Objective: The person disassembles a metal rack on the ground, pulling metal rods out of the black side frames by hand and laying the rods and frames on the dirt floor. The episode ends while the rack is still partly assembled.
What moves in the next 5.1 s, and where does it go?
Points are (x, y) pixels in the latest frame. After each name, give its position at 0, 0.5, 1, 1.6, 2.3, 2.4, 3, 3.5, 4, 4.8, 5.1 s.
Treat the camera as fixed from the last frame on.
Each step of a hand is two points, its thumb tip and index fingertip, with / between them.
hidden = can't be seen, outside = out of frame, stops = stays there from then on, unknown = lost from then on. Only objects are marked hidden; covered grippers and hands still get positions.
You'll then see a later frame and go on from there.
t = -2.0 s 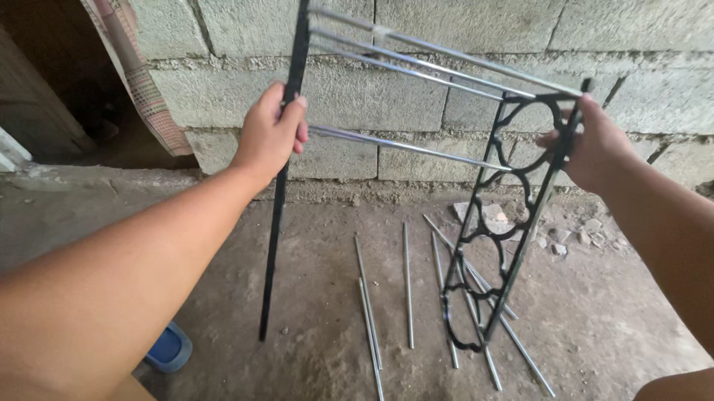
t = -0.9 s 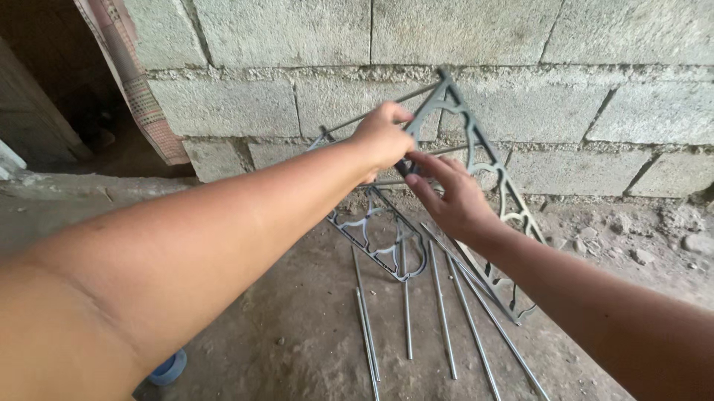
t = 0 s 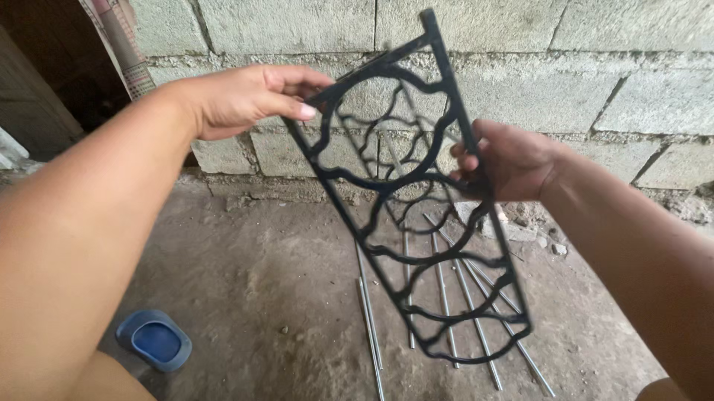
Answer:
black patterned side frame: (411, 212) (375, 231) (383, 242) (400, 255) (403, 251) (406, 253) (402, 249) (394, 252) (368, 253) (361, 200) (372, 222)
black patterned side frame: (396, 156) (493, 131) (493, 216) (484, 219) (476, 218) (476, 217) (487, 216) (480, 204) (476, 238) (517, 165) (556, 198)
silver metal rod: hidden (448, 128) (493, 165) (482, 175) (481, 184) (481, 186) (478, 182) (472, 175) (506, 210) (441, 279) (361, 300)
silver metal rod: hidden (424, 128) hidden hidden hidden hidden hidden hidden (453, 190) (451, 133) (474, 153)
silver metal rod: (404, 62) (415, 43) (492, 93) (493, 105) (493, 112) (493, 113) (492, 99) (481, 97) (460, 109) (478, 42) (510, 59)
silver metal rod: hidden (393, 61) (452, 104) (451, 109) (451, 109) (451, 109) (452, 109) (434, 103) (421, 124) (440, 57) (471, 71)
silver metal rod: hidden (365, 76) (404, 107) hidden hidden hidden (408, 112) (397, 109) (386, 131) (409, 68) (442, 80)
left hand: (310, 119)/(336, 97) (376, 130)/(354, 138) (452, 167)/(427, 151) (470, 179)/(447, 167) (475, 191)/(454, 180) (479, 192)/(454, 184) (459, 199)/(445, 188) (454, 166)/(455, 185) (428, 157)/(428, 169) (399, 116)/(393, 139) (408, 135)/(395, 165)
right hand: (460, 133)/(466, 147) (385, 161)/(374, 169) (473, 166)/(474, 163) (471, 184)/(470, 181) (478, 189)/(474, 184) (478, 189)/(474, 184) (477, 178)/(475, 174) (462, 175)/(454, 172) (490, 189)/(490, 189) (461, 254)/(461, 272) (480, 161)/(457, 183)

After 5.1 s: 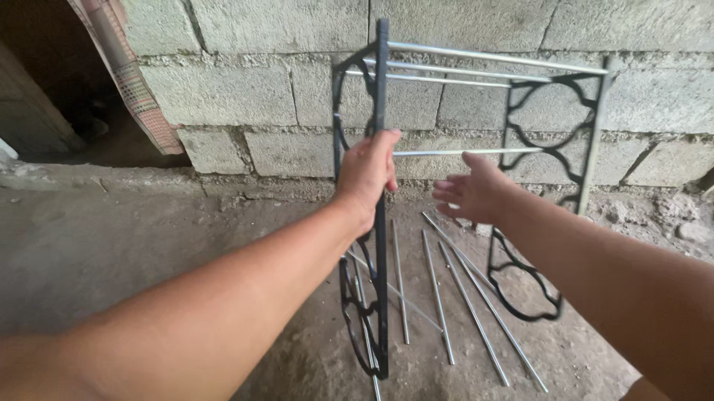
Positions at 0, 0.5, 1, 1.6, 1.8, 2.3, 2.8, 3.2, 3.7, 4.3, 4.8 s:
black patterned side frame: (363, 223) (399, 232) (431, 245) (491, 209) (460, 240) (470, 296) (506, 281) (549, 230) (537, 250) (510, 234) (523, 198)
black patterned side frame: (543, 195) (576, 179) (545, 166) (567, 93) (545, 86) (496, 73) (462, 61) (458, 52) (473, 64) (479, 105) (473, 93)
silver metal rod: (463, 151) (494, 164) (506, 145) (538, 169) (520, 151) (482, 192) (442, 189) (469, 185) (495, 181) (514, 185) (467, 198)
silver metal rod: (496, 58) (558, 75) (552, 63) (558, 18) (523, 55) (476, 172) (399, 239) (437, 242) (453, 248) (394, 271) (403, 262)
silver metal rod: (457, 70) hidden hidden hidden (464, 65) (425, 180) (372, 235) (410, 233) (424, 240) (388, 245) (397, 235)
silver metal rod: (430, 79) hidden hidden (437, 63) (418, 79) (388, 182) (352, 230) (389, 218) (400, 231) hidden hidden
left hand: (397, 135)/(385, 166) (413, 186)/(399, 167) (449, 190)/(450, 181) (517, 172)/(494, 172) (483, 212)/(453, 194) (389, 121)/(374, 140) (419, 105)/(392, 107) (446, 104)/(425, 125) (481, 116)/(430, 106) (482, 159)/(417, 93) (500, 153)/(438, 112)
right hand: (468, 159)/(447, 182) (477, 158)/(466, 154) (487, 152)/(474, 151) (516, 140)/(506, 153) (525, 133)/(516, 152) (478, 172)/(462, 179) (447, 197)/(447, 206) (460, 139)/(453, 168) (480, 146)/(480, 177) (476, 148)/(478, 175) (473, 143)/(450, 166)

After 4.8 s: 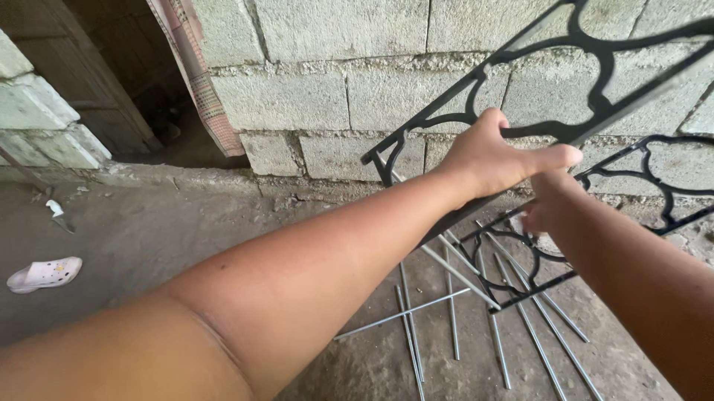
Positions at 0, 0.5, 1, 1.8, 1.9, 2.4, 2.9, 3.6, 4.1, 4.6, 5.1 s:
black patterned side frame: (602, 217) (568, 262) (542, 261) (572, 273) (548, 234) (485, 227) (516, 186) (628, 96) (499, 72) (397, 142) (423, 92)
black patterned side frame: (547, 100) (578, 146) (557, 156) (555, 158) (515, 144) (403, 135) (353, 112) (341, 117) (396, 235) (459, 318) (544, 250)
silver metal rod: (535, 214) hidden hidden (583, 218) (536, 230) (564, 317) (531, 336) stops
silver metal rod: (457, 276) (469, 313) (461, 318) (483, 331) (457, 323) (396, 295) (390, 277) (476, 248) (545, 242) (562, 209) (585, 124)
silver metal rod: (452, 247) hidden hidden (452, 277) (437, 297) (379, 272) (367, 248) (464, 224) (535, 226) (534, 190) (552, 106)
silver metal rod: hidden hidden hidden hidden hidden (351, 256) (344, 225) (450, 207) (533, 210) (515, 172) (502, 141)
left hand: (578, 166)/(503, 120) (620, 228)/(538, 183) (531, 177)/(505, 148) (505, 143)/(483, 156) (469, 138)/(446, 159) (373, 116)/(362, 135) (342, 89)/(329, 106) (328, 124)/(342, 128) (428, 150)/(415, 147) (482, 130)/(475, 122) (506, 63)/(458, 19)
right hand: (538, 152)/(509, 176) (540, 165)/(513, 176) (542, 171)/(522, 177) (534, 201)/(524, 198) (539, 212)/(531, 210) (547, 306)/(548, 314) (547, 236)/(549, 252) (632, 192)/(613, 212) (583, 147)/(599, 145) (502, 127)/(521, 116) (540, 48)/(536, 100)

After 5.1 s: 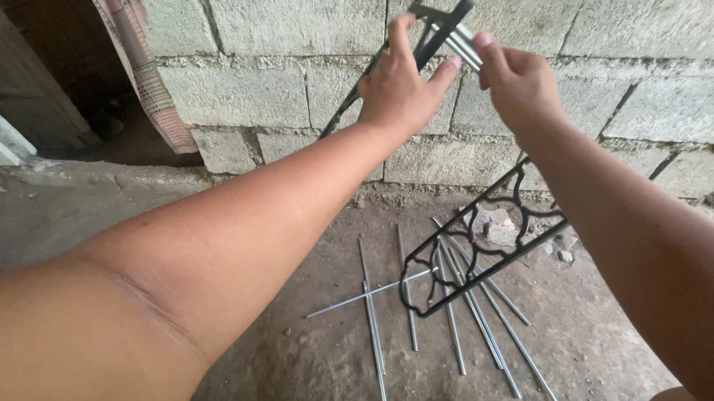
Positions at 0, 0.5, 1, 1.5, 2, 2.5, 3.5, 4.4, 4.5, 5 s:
black patterned side frame: (379, 84) (369, 215) (406, 245) (408, 227) (391, 270) (401, 277) (407, 273) (412, 279) (411, 270) (424, 286)
black patterned side frame: (491, 234) (492, 222) (477, 209) (491, 205) (479, 199) (474, 194) (476, 185) (490, 202) (487, 200) (487, 206)
silver metal rod: (524, 117) (516, 123) (515, 124) (528, 139) (520, 138) (532, 134) (568, 141) (587, 147) (581, 148) (582, 136)
silver metal rod: (496, 100) (482, 116) (473, 114) (491, 116) (460, 149) (462, 152) (481, 163) hidden hidden hidden
silver metal rod: (454, 133) (442, 104) (412, 108) (429, 104) (429, 121) (423, 125) (422, 133) (465, 128) (458, 128) (455, 129)
left hand: (455, 58)/(411, 13) (444, 113)/(426, 102) (504, 131)/(481, 153) (493, 148)/(478, 142) (408, 121)/(395, 123) (396, 149)/(392, 154) (385, 154)/(369, 165) (436, 145)/(421, 163) (437, 150)/(422, 168) (442, 155)/(429, 172)
right hand: (485, 45)/(483, 95) (523, 109)/(516, 138) (538, 129)/(527, 127) (530, 138)/(526, 132) (529, 136)/(522, 131) (504, 156)/(472, 156) (475, 155)/(470, 162) (464, 125)/(456, 127) (456, 129)/(447, 129) (453, 124)/(448, 125)

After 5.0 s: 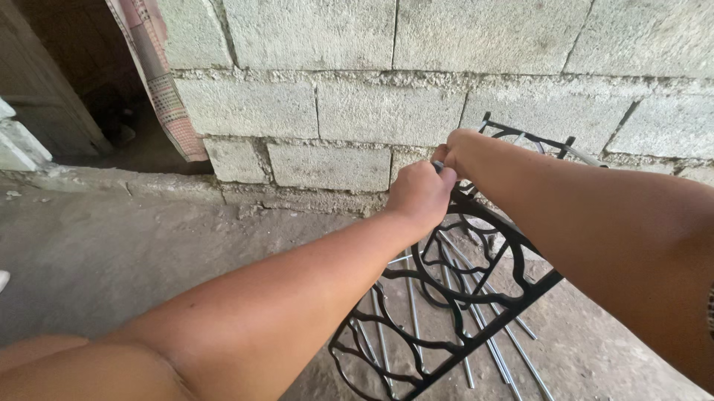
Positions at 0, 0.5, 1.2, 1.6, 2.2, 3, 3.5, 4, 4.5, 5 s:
black patterned side frame: (435, 301) (434, 296) (346, 259) (411, 229) (317, 370) stops
black patterned side frame: (491, 223) (488, 224) (462, 205) (483, 187) (437, 163) (409, 201) (413, 243) (404, 221) (392, 240) (366, 217)
silver metal rod: (583, 157) (577, 152) (585, 162) (589, 167) (568, 153) (451, 64) (445, 116) (435, 99) (405, 117) (430, 136)
silver metal rod: hidden hidden hidden (544, 145) (538, 153) (487, 70) (483, 123) (471, 116) (447, 128) (460, 164)
silver metal rod: (460, 147) (458, 145) (497, 156) (517, 177) (526, 162) (535, 80) (529, 127) (526, 121) (496, 131) (617, 142)
left hand: (448, 172)/(435, 188) (451, 170)/(439, 186) (412, 152)/(382, 161) (412, 248)/(417, 236) (384, 178)/(384, 183) (424, 122)/(425, 132) (459, 147)/(458, 160) (456, 143)/(453, 159) (453, 165)/(440, 176) (426, 195)/(421, 193)
right hand: (457, 142)/(452, 143) (466, 141)/(461, 143) (528, 138)/(528, 145) (511, 163)/(516, 175) (534, 175)/(548, 209) (553, 113)/(517, 147) (522, 128)/(511, 133) (521, 128)/(505, 130) (489, 143)/(479, 145) (579, 129)/(582, 143)

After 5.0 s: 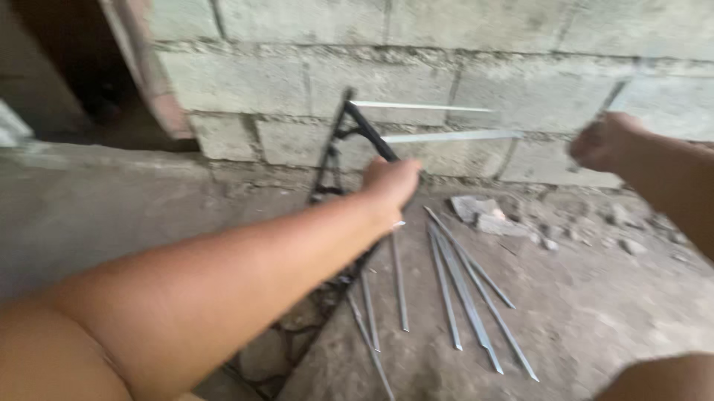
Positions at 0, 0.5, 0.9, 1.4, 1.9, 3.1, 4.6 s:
black patterned side frame: (357, 189) (372, 184) (392, 198) (429, 255) (422, 262) (388, 193) (437, 244)
silver metal rod: (422, 107) (445, 78) (458, 81) (467, 112) (447, 127) (501, 97) (492, 133)
silver metal rod: (452, 136) (476, 110) (505, 99) (512, 115) (486, 146) (597, 114) (503, 134)
silver metal rod: (608, 117) (526, 118) (474, 124) (482, 121) (469, 138) (597, 145) (499, 136)
left hand: (417, 167)/(412, 166) (429, 151)/(421, 155) (446, 179)/(438, 187) (421, 154)/(433, 168) (433, 151)/(447, 160) (396, 151)/(407, 176) (466, 161)/(451, 172)
right hand: (571, 104)/(573, 118) (507, 126)/(479, 140) (484, 118)/(450, 117) (503, 122)/(479, 129) (478, 140)/(460, 144) (502, 121)/(493, 122) (490, 128)/(486, 132)

